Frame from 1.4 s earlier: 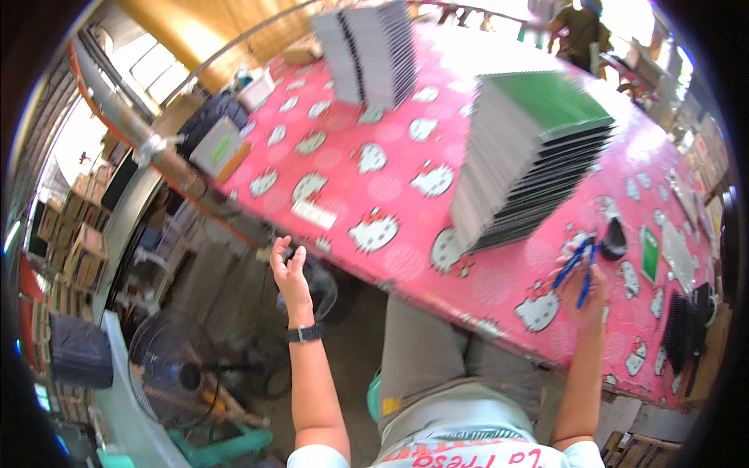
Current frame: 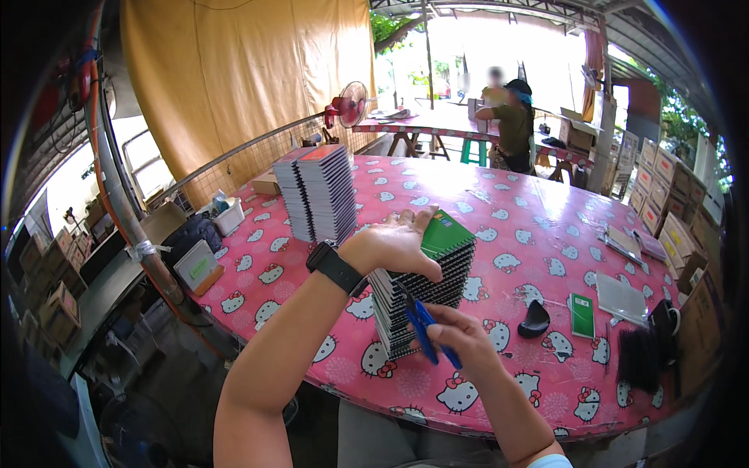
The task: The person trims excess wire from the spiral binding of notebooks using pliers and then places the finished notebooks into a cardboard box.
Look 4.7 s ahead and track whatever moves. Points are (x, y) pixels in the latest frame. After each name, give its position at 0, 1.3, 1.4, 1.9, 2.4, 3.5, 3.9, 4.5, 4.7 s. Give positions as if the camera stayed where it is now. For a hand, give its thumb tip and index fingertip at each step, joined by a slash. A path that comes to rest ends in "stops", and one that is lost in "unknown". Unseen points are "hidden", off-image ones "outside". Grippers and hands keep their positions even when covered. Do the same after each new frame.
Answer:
blue-handled pliers: (421, 323) (422, 319) (426, 326) (416, 325) (416, 329) (418, 333) (413, 348) stops
right hand: (422, 338)/(419, 306) (420, 337)/(428, 302) (422, 342)/(427, 307) (417, 341)/(426, 310) (413, 349)/(422, 315) (412, 356)/(423, 321) (414, 355)/(404, 334) (411, 357)/(415, 327) (409, 360)/(404, 335)

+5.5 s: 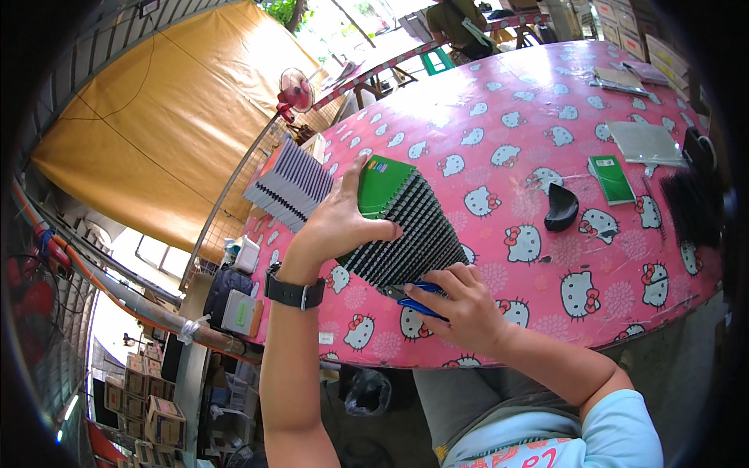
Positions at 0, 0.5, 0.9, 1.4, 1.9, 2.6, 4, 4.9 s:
blue-handled pliers: (414, 300) (417, 304) (418, 311) (426, 320) (426, 312) (427, 311) (434, 321) (432, 318)
right hand: (424, 316)/(412, 291) (426, 322)/(414, 293) (424, 333)/(414, 302) (426, 321)/(414, 315) (432, 322)/(419, 306) (435, 320)/(421, 305) (438, 333)/(435, 308) (437, 332)/(432, 308)

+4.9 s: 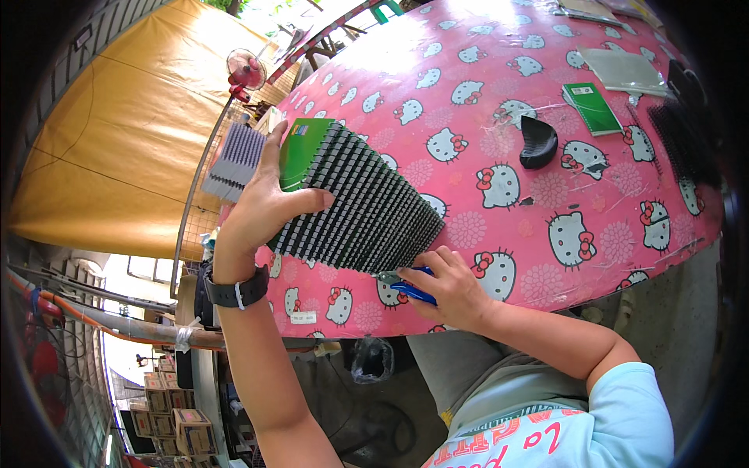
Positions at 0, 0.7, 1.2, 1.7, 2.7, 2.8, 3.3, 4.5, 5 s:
blue-handled pliers: (406, 283) (411, 293) (412, 287) (415, 288) (418, 283) (418, 284) (421, 287) (422, 291) (431, 293)
right hand: (415, 298)/(404, 273) (414, 304)/(405, 280) (420, 301)/(410, 276) (426, 300)/(413, 274) (430, 298)/(415, 275) (431, 299)/(415, 275) (424, 302)/(423, 286) (433, 304)/(423, 278) (420, 291)/(422, 294)

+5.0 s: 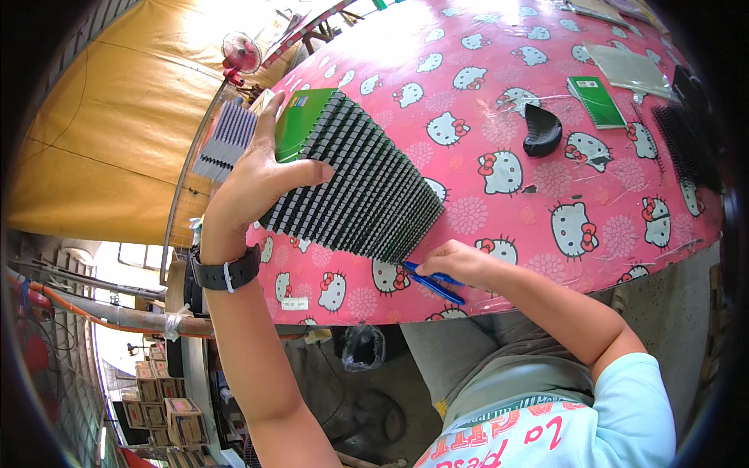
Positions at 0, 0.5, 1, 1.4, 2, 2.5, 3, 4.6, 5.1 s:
blue-handled pliers: (429, 281) (419, 274) (420, 278) (432, 274) (419, 275) (419, 273) (441, 269) (486, 249) (486, 249)
stack of green spiral notebooks: (346, 178) (346, 178) (346, 178) (346, 178) (346, 178) (346, 178) (346, 178) (345, 127) (343, 128)
right hand: (419, 278)/(420, 281) (424, 288)/(423, 266) (428, 289)/(429, 268) (415, 269)/(427, 277) (426, 285)/(423, 269) (426, 287)/(423, 262) (428, 280)/(424, 269) (407, 197)/(398, 143) (405, 198)/(400, 158)

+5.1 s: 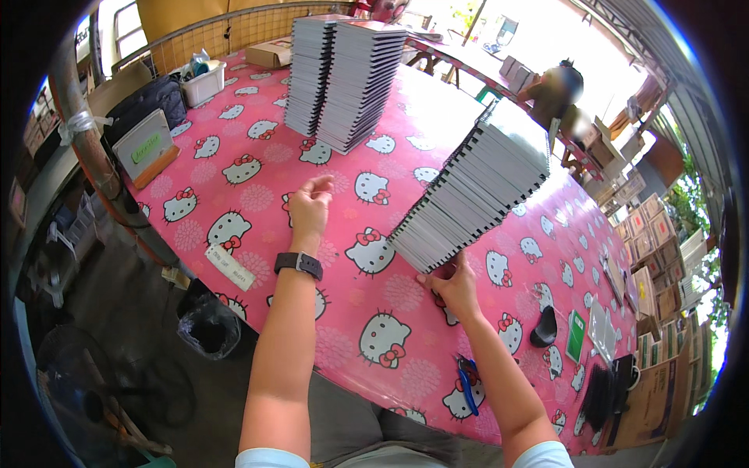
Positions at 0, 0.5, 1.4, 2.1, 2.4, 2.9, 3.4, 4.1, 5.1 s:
stack of green spiral notebooks: (470, 193) (428, 143) (399, 111) (398, 105) stops
left hand: (326, 196)/(331, 179) (303, 190)/(301, 175) (311, 189)/(305, 175) (304, 196)/(303, 188) (314, 188)/(316, 179) (353, 221)/(352, 216) (397, 310)/(391, 275) (383, 346)/(367, 319) (371, 314)/(358, 282)
right hand: (423, 279)/(447, 245) (400, 217)/(432, 182) (379, 176)/(407, 154) outside (610, 447)/(615, 435) (520, 424)/(527, 417) (509, 427)/(516, 420) (492, 440)/(501, 428) (671, 424)/(675, 421)

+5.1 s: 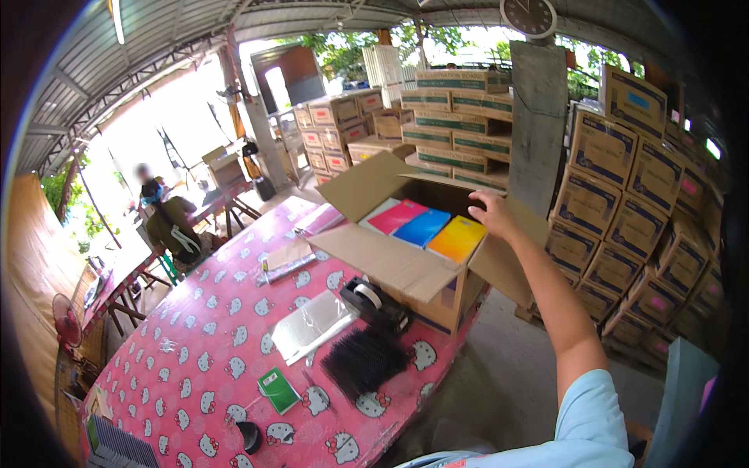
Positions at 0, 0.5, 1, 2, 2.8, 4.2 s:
bunch of yellow notebooks: (456, 239) (456, 239) (458, 244) (458, 253) (462, 225) (468, 219)
left hand: outside (290, 262)/(286, 248) (413, 229)/(398, 222) (407, 231)/(392, 221) (409, 230)/(393, 221) (432, 227)/(427, 229)
right hand: (471, 206)/(472, 194) (475, 195)/(482, 191) (452, 234)/(446, 252) (465, 244)/(461, 264) (466, 220)/(457, 240) (472, 223)/(463, 235)

